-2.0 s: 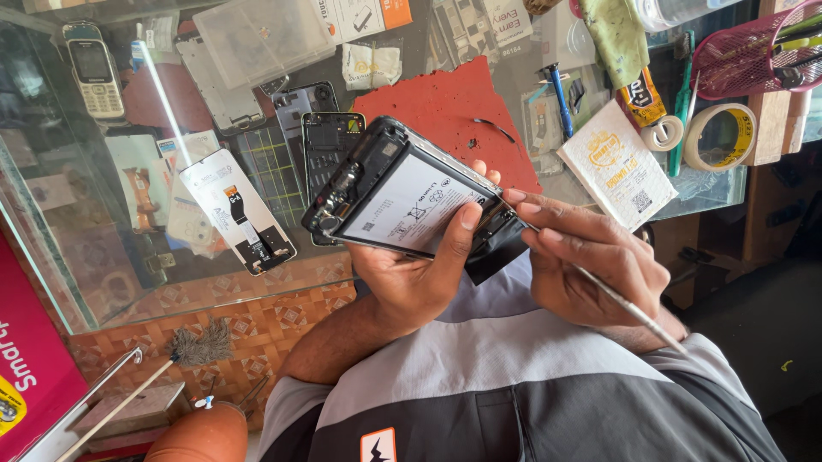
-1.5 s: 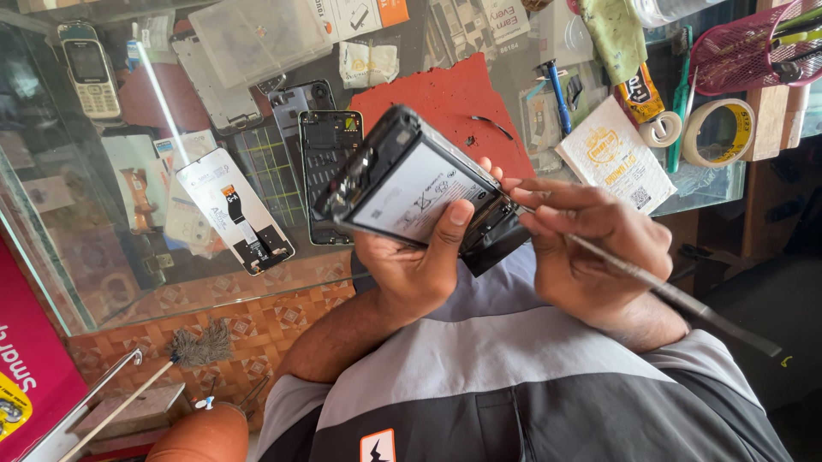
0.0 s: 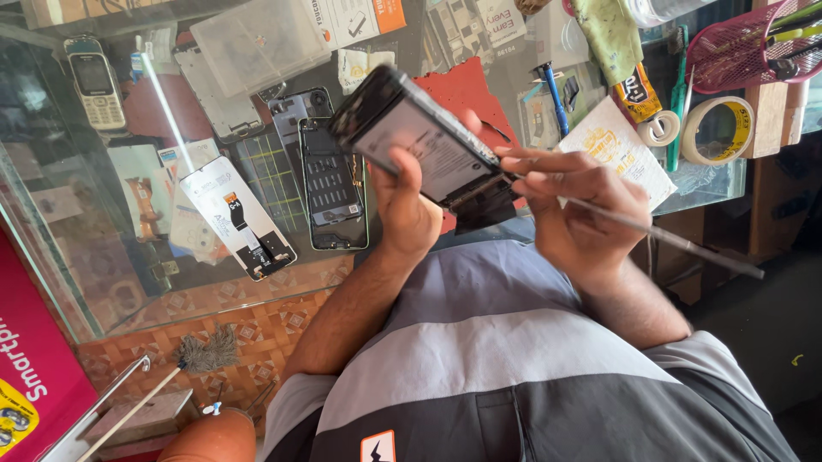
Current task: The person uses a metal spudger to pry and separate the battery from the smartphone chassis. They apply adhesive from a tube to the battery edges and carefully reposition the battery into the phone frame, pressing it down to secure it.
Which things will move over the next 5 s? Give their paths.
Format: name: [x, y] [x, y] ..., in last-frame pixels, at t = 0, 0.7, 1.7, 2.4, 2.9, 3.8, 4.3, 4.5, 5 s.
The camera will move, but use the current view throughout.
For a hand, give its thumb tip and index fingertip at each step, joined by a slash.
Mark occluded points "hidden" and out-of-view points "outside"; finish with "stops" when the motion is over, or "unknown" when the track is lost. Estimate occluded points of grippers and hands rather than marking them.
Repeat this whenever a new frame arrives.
opened smartphone chassis with battery: [426, 148] [430, 140] [437, 138] [432, 132] [436, 133] [439, 134] [436, 132] [448, 125] [454, 130]
metal spudger: [636, 227] [572, 247] [574, 132] [573, 163] [576, 129] [578, 161] [568, 131] [563, 137] [521, 146]
left hand: [404, 148]/[410, 118] [456, 137]/[370, 100] [464, 145]/[385, 97] [454, 134]/[377, 93] [457, 138]/[385, 94] [442, 125]/[379, 96] [434, 125]/[377, 97] [423, 128]/[384, 111] [454, 136]/[444, 121]
right hand: [524, 175]/[538, 183] [501, 163]/[514, 176] [506, 150]/[505, 147] [501, 148]/[507, 145] [498, 145]/[508, 141] [508, 153]/[510, 144] [502, 147]/[503, 138] [521, 131]/[515, 123] [501, 140]/[495, 123]

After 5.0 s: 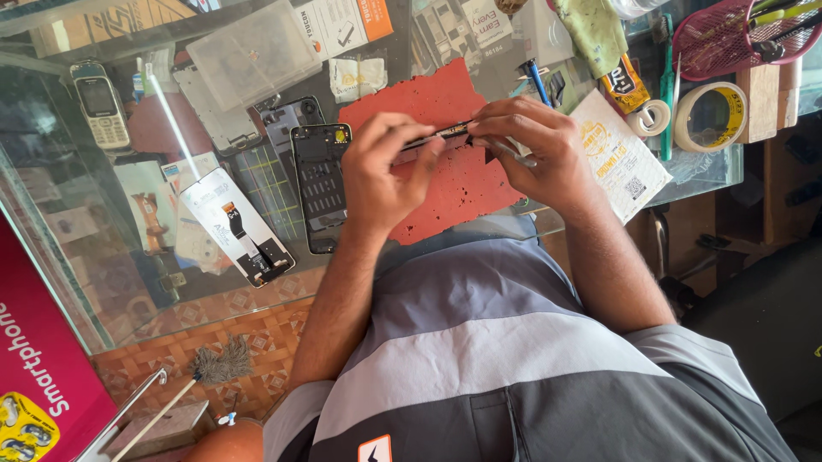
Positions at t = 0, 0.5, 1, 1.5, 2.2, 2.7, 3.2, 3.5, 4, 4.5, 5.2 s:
opened smartphone chassis with battery: [437, 136] [459, 131] [456, 140] [447, 115] [451, 102] [452, 106] [453, 108] [453, 109] [454, 107] stops
metal spudger: [503, 148] [490, 141] [495, 151] [474, 112] [426, 101] [422, 108] [423, 114] [424, 113] [421, 115] [421, 117] [441, 119]
stained squeeze bottle with nozzle: [510, 4] [510, 4] [512, 4] [550, 15] [530, 174] [519, 167] [515, 168] [505, 176] [490, 187] [476, 194] [599, 37]
left hand: [438, 142]/[427, 127] [490, 156]/[473, 117] [483, 153]/[488, 131] [469, 119]/[472, 92] [446, 104]/[453, 86] [447, 107]/[457, 86] [450, 110]/[460, 87] [450, 112]/[460, 87] [449, 112]/[460, 89] [451, 112]/[461, 89] [459, 114]/[464, 93]
right hand: [485, 142]/[475, 127] [555, 53]/[578, 17] [513, 21]/outside [533, 9]/outside [515, 189]/[539, 148] [503, 181]/[527, 137] [498, 183]/[521, 139] [492, 189]/[510, 147] [479, 201]/[494, 156] [469, 209]/[479, 164] [588, 55]/[634, 15]

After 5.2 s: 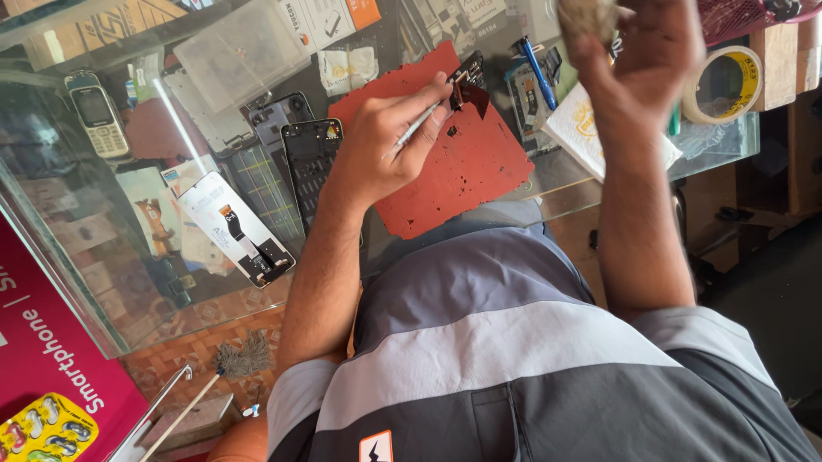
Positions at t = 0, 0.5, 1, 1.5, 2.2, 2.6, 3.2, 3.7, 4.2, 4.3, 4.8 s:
opened smartphone chassis with battery: [441, 100] [444, 102] [452, 90] [442, 110] [442, 114] [444, 115] [447, 119] [418, 123] [432, 103] [433, 102] [434, 93]
metal spudger: [424, 117] [416, 129] [422, 167] [527, 86] [548, 69] [511, 49] [523, 93] [534, 177] [558, 166] [559, 169] [565, 129]
stained squeeze bottle with nozzle: [587, 18] outside outside stops
left hand: [442, 111]/[446, 88] [438, 118]/[443, 93] [435, 145]/[448, 85] [427, 129]/[428, 108] [428, 136]/[431, 112] [432, 135]/[432, 111] [434, 135]/[434, 111] [438, 118]/[349, 79] [450, 112]/[376, 66] [467, 119]/[383, 63] [470, 118]/[387, 53]
right hand: [578, 38]/outside outside [423, 174]/[418, 145] [501, 93]/[509, 80] [487, 90]/[502, 84] [475, 77]/[492, 72] [474, 102]/[491, 95] [487, 140]/[505, 151] [509, 134]/[529, 142] [511, 138]/[531, 145] [517, 119]/[532, 125]

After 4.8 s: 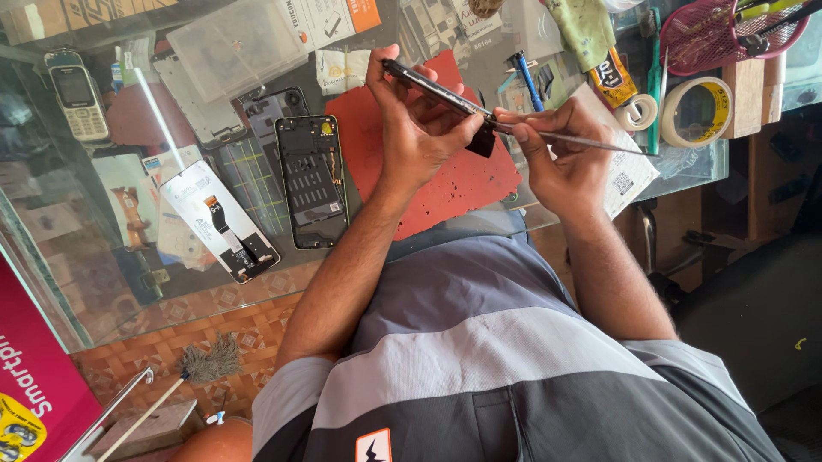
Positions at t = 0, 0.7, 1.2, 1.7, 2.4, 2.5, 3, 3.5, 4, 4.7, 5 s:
opened smartphone chassis with battery: [441, 95] [444, 92] [442, 92] [441, 93] [440, 96] [436, 99] [436, 116] [434, 122] [431, 121] [441, 114] [440, 112]
metal spudger: [565, 139] [551, 167] [548, 171] [566, 136] [563, 128] [551, 145] [540, 148] [533, 142] [553, 145] [562, 135] [569, 129]
left hand: [474, 123]/[397, 53] [475, 120]/[401, 50] [466, 109]/[400, 54] [464, 114]/[402, 59] [460, 115]/[399, 59] [462, 116]/[394, 61] [419, 113]/[400, 109] [415, 120]/[399, 123] [448, 118]/[377, 85] [482, 129]/[411, 90] [477, 130]/[408, 82]
right hand: [520, 126]/[535, 132] [511, 133]/[528, 145] [509, 136]/[530, 146] [515, 119]/[531, 124] [508, 118]/[526, 125] [501, 130]/[518, 132] [490, 130]/[501, 120] [485, 136]/[499, 122] [497, 129]/[500, 123] [510, 130]/[509, 124] [506, 127]/[507, 121]

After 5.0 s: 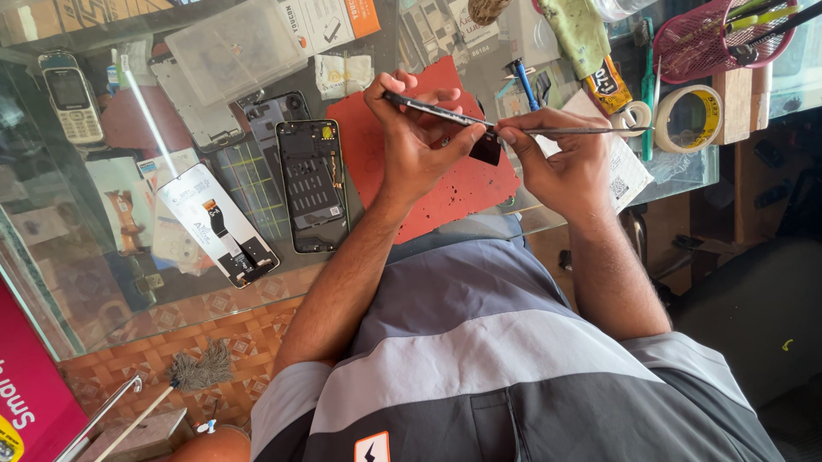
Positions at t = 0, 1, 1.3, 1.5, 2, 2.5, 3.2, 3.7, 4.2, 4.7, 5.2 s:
opened smartphone chassis with battery: [441, 114] [441, 101] [444, 102] [449, 97] [453, 97] [451, 99] [453, 101] [452, 108] [453, 110] [456, 117] [446, 122]
metal spudger: [568, 131] [544, 139] [553, 121] [575, 133] [561, 137] [563, 133] [545, 132] [548, 156] [560, 124] [568, 64] [549, 116]
left hand: [476, 132]/[409, 84] [465, 113]/[400, 66] [459, 105]/[400, 70] [446, 94]/[396, 63] [425, 83]/[418, 78] [425, 85]/[419, 81] [402, 89]/[409, 86] [402, 95]/[408, 88] [407, 99]/[409, 97] [406, 109]/[406, 108] [374, 91]/[397, 107]
right hand: [506, 129]/[507, 123] [503, 123]/[508, 117] [517, 111]/[521, 108] [527, 113]/[536, 110] [510, 104]/[526, 108] [507, 98]/[520, 102] [500, 93]/[512, 100] [498, 101]/[510, 112] [502, 96]/[513, 102] [506, 87]/[517, 85] [484, 115]/[495, 111]

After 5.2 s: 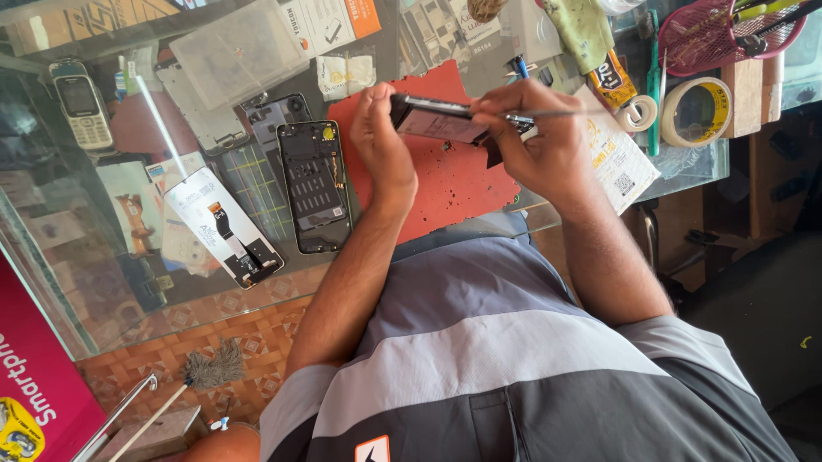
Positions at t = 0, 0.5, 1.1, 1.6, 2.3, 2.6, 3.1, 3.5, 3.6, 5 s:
opened smartphone chassis with battery: [443, 121] [446, 147] [440, 129] [440, 135] [449, 140] [450, 144] [451, 144] [456, 140] stops
metal spudger: [546, 113] [501, 145] [512, 157] [496, 124] [506, 119] [505, 121] [502, 127] [505, 125] [511, 124] [485, 130]
stained squeeze bottle with nozzle: [485, 8] [485, 8] [485, 8] [485, 8] [485, 8] [485, 8] [485, 8] [485, 8] [485, 8] [564, 171]
left hand: [371, 92]/[395, 107] [444, 161]/[445, 112] [446, 143]/[429, 118] [444, 145]/[431, 124] [453, 149]/[437, 145] [451, 149]/[439, 146] [450, 149]/[441, 138] [453, 148]/[439, 147] [456, 150]/[440, 149] [451, 149]/[442, 138]
right hand: [481, 113]/[491, 109] [460, 144]/[469, 133] [473, 140]/[476, 143] [462, 128]/[475, 124] [462, 136]/[477, 132] [462, 139]/[475, 137] [472, 157]/[472, 131] [558, 96]/[562, 96] [554, 58]/[569, 36] [551, 186]/[556, 138]

